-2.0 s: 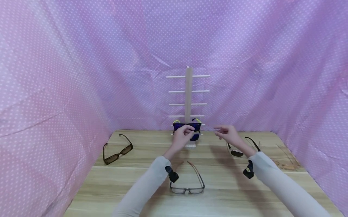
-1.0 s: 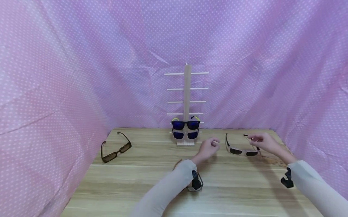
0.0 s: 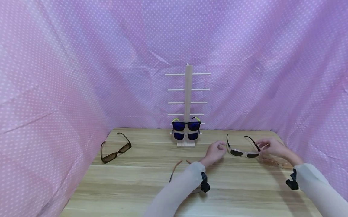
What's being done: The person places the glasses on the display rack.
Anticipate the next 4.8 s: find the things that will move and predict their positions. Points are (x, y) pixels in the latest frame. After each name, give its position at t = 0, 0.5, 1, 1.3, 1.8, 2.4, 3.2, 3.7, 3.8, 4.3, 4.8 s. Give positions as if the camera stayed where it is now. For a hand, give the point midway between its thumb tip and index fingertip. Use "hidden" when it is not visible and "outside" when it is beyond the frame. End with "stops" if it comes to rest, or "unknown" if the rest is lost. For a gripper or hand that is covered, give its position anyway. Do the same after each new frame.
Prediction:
silver-framed sunglasses: (245, 154) (245, 153) (244, 154) (242, 154) (242, 154) (237, 154) (238, 151) (238, 146) (238, 144) (237, 137) (235, 135)
left hand: (226, 149) (230, 151) (230, 151) (229, 151) (228, 152) (223, 151) (224, 149) (224, 143) (223, 142) (222, 135) (220, 135)
right hand: (259, 150) (260, 151) (259, 153) (257, 153) (257, 154) (252, 154) (251, 150) (251, 145) (251, 144) (252, 136) (251, 132)

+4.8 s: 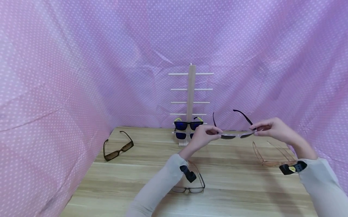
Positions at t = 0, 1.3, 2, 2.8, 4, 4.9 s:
silver-framed sunglasses: (238, 136) (215, 140) (203, 138) (193, 132) (191, 123) (191, 117)
left hand: (222, 136) (200, 143) (186, 140) (176, 129) (176, 119) (175, 114)
right hand: (254, 132) (229, 136) (217, 135) (207, 129) (205, 120) (204, 115)

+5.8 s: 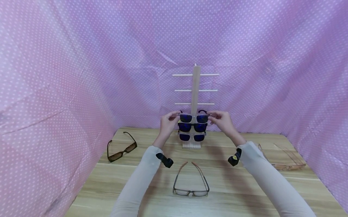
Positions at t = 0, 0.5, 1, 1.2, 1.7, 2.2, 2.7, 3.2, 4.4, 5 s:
left hand: (178, 115) (179, 114) (178, 115) (178, 115) (177, 117) (177, 129) (177, 150) (177, 166) (175, 184) (175, 182)
right hand: (208, 116) (208, 115) (208, 115) (208, 115) (211, 116) (211, 127) (207, 146) (204, 164) (205, 188) (206, 185)

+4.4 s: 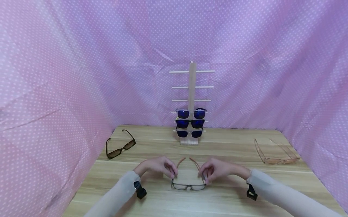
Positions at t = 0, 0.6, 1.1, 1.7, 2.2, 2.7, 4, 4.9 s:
gray-framed clear eyeglasses: (189, 187) (190, 182) (190, 178) (189, 178) (189, 175) (187, 169) (187, 164) (186, 155)
left hand: (173, 179) (173, 177) (173, 175) (173, 176) (173, 172) (172, 164) (170, 162) (168, 154)
right hand: (202, 182) (203, 180) (203, 175) (203, 175) (203, 173) (201, 163) (202, 161) (202, 150)

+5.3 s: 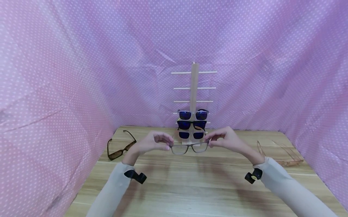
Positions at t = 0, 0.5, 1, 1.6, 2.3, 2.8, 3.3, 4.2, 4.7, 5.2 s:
gray-framed clear eyeglasses: (190, 148) (193, 135) (195, 122) (195, 112) (194, 110) (194, 106) stops
left hand: (170, 147) (173, 134) (174, 119) (176, 111) (175, 106) (176, 103) stops
right hand: (206, 143) (211, 130) (213, 117) (211, 108) (209, 107) (208, 105) stops

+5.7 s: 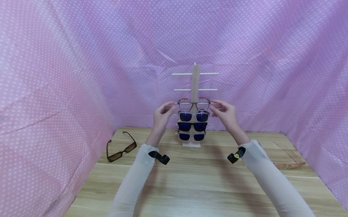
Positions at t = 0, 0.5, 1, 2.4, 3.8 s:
left hand: (173, 105) (160, 113) (144, 124) (106, 148) (110, 154)
right hand: (210, 104) (212, 112) (193, 124) (153, 139) (150, 148)

